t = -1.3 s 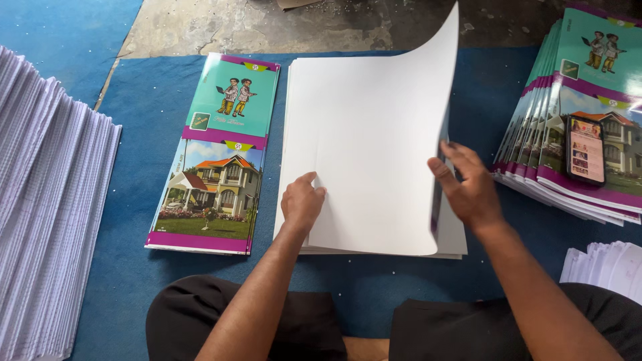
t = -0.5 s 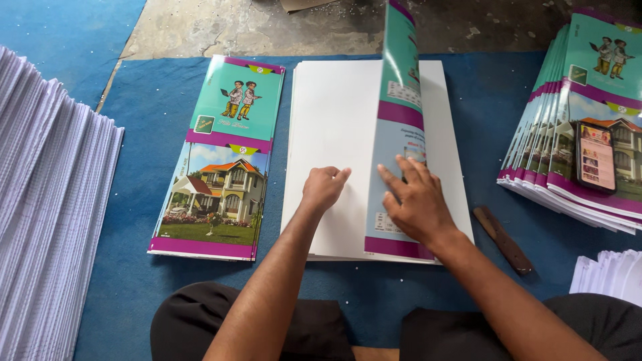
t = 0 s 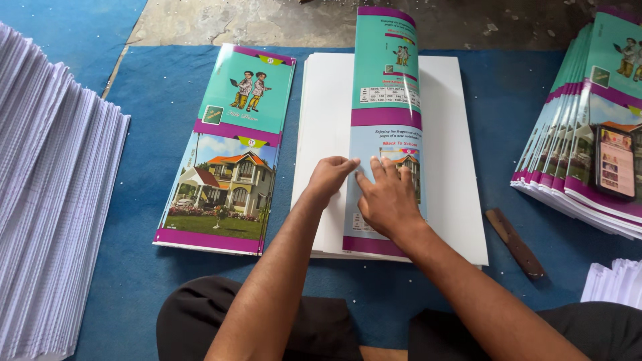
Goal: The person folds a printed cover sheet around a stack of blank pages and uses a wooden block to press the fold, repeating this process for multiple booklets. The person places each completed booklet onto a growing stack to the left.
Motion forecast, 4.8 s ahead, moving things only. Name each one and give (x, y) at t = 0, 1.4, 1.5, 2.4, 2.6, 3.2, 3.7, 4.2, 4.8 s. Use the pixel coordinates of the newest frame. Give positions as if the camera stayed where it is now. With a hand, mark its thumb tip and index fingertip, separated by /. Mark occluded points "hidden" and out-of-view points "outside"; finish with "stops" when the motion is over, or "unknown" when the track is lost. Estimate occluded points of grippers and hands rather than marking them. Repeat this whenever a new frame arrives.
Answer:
left hand: (357, 161)/(354, 172) (340, 176)/(324, 164) (337, 176)/(325, 164) (331, 173)/(326, 165) (331, 172)/(330, 164) (332, 173)/(328, 164) (332, 172)/(329, 163) (351, 177)/(351, 165) (358, 172)/(361, 146)
right hand: (366, 197)/(361, 171) (369, 156)/(392, 122) (369, 157)/(391, 124) (368, 159)/(390, 126) (368, 159)/(389, 127) (369, 158)/(391, 127) (369, 158)/(391, 128) (368, 159)/(389, 128) (378, 152)/(388, 129)

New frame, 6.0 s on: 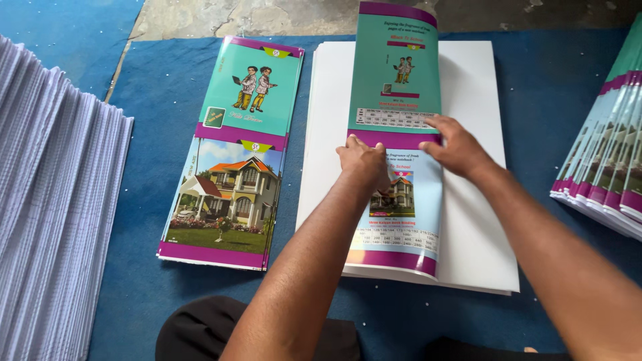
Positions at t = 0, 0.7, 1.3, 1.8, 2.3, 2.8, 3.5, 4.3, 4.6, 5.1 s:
dark wooden block: (564, 270) (564, 270) (556, 257) (524, 182) (430, 187) (427, 139) (428, 71) (431, 38) (429, 48) (432, 94)
right hand: (422, 146)/(427, 119) (530, 216)/(531, 207) (539, 250)/(551, 241) (515, 186)/(517, 182) (437, 188)/(414, 168) (436, 145)/(416, 130) (433, 85)/(429, 65) (436, 53)/(439, 36) (432, 67)/(432, 45) (433, 108)/(424, 89)

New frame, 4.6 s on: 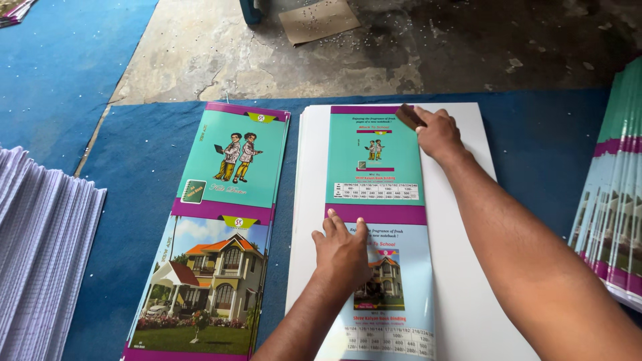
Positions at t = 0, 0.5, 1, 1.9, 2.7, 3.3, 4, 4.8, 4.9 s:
printed cover sheet with white back: (376, 220) (377, 223) (378, 227) (375, 209) (375, 205) (372, 208) (374, 213) (357, 220) (353, 217)
dark wooden block: (414, 120) (418, 170) (420, 218) (431, 222) (440, 301) (442, 348) (488, 321) (559, 346) outside
left hand: (364, 267)/(358, 216) (368, 273)/(361, 216) (370, 270)/(359, 218) (374, 254)/(359, 207) (370, 249)/(357, 204) (364, 242)/(353, 206) (428, 261)/(393, 229) (401, 269)/(390, 232) (384, 271)/(381, 233)
right hand: (419, 130)/(417, 107) (422, 176)/(412, 155) (425, 223)/(412, 199) (436, 226)/(425, 201) (451, 302)/(423, 278) (454, 347)/(421, 323) (487, 316)/(468, 278) (535, 297)/(537, 276) (525, 296)/(533, 274)

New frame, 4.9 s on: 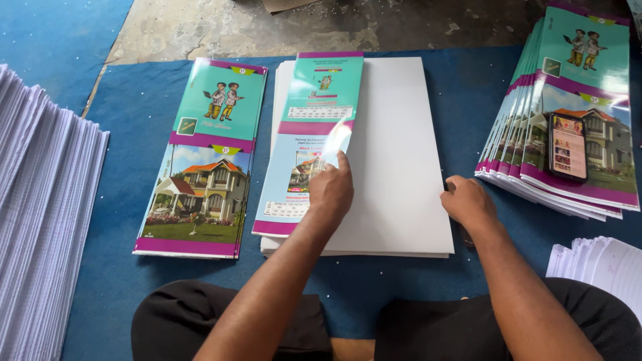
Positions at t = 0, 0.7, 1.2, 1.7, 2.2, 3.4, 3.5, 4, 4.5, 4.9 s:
printed cover sheet with white back: (314, 136) (272, 110) (233, 132) (199, 143) stops
printed cover sheet with white back: (381, 153) (381, 153) (381, 153) (381, 153) (327, 153) (337, 152) (340, 150) (346, 148) (352, 147) (345, 148)
left hand: (339, 179)/(337, 152) (265, 149)/(258, 127) (202, 150)/(199, 134) (151, 174)/(153, 149) (161, 192)/(149, 164) (267, 188)/(259, 178) (268, 191)/(258, 184) (276, 196)/(270, 186) (291, 197)/(285, 184) (304, 196)/(298, 184)
right hand: (442, 193)/(450, 180) (428, 202)/(446, 186) (429, 203)/(444, 188) (429, 205)/(443, 189) (423, 198)/(445, 187) (429, 181)/(435, 175) (433, 179)/(436, 174) (439, 182)/(443, 174) (446, 162)/(450, 150) (412, 157)/(422, 142)

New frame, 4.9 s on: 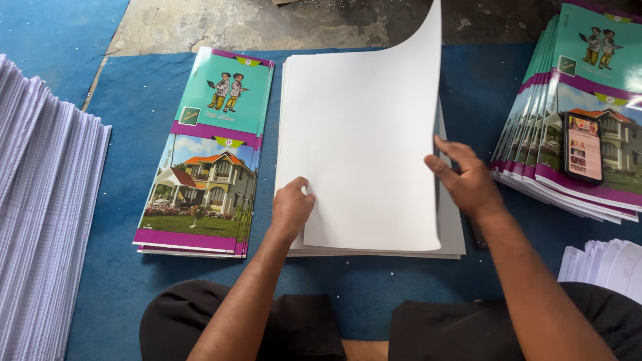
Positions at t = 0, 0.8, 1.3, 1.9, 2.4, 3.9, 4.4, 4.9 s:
printed cover sheet with white back: (371, 150) (383, 143) (366, 137) (355, 134) (357, 137) stops
left hand: (313, 196)/(307, 184) (338, 168)/(334, 177) (340, 163)/(337, 172) (322, 166)/(326, 174) (321, 165)/(325, 171) (320, 174)/(307, 162) (320, 175)/(305, 161) (319, 178)/(323, 171)
right hand: (428, 158)/(437, 142) (382, 184)/(379, 159) (346, 186)/(344, 164) (357, 142)/(373, 111) (357, 151)/(375, 122) (355, 156)/(373, 124) (354, 156)/(372, 124) (358, 151)/(369, 126)

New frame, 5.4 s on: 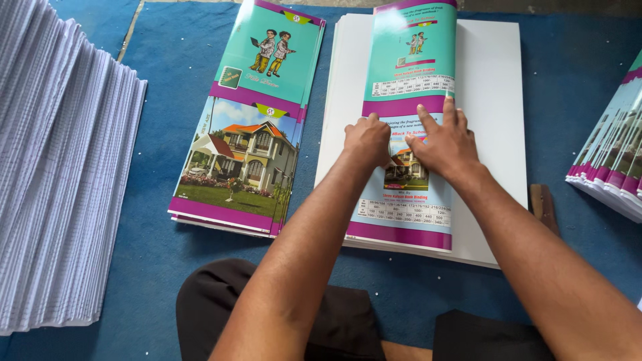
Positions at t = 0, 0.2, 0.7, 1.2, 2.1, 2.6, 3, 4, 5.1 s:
printed cover sheet with white back: (406, 119) (405, 120) (399, 121) (399, 119) (397, 119) (396, 121) (396, 121) (396, 122) (396, 129)
dark wooden block: (544, 212) (544, 212) (544, 212) (544, 212) (544, 212) (540, 216) (525, 156) (435, 133) (437, 57)
left hand: (383, 167)/(382, 142) (381, 164)/(396, 120) (381, 155)/(389, 124) (381, 166)/(390, 123) (370, 169)/(382, 123) (375, 173)/(381, 125) (370, 170)/(382, 126) (371, 166)/(383, 128) (372, 162)/(383, 129)
right hand: (406, 139)/(421, 106) (405, 140)/(418, 107) (398, 145)/(410, 118) (402, 143)/(414, 120) (532, 207)/(550, 210) (522, 215)/(537, 214) (510, 166)/(516, 160) (441, 147)/(424, 129) (444, 76)/(435, 57)

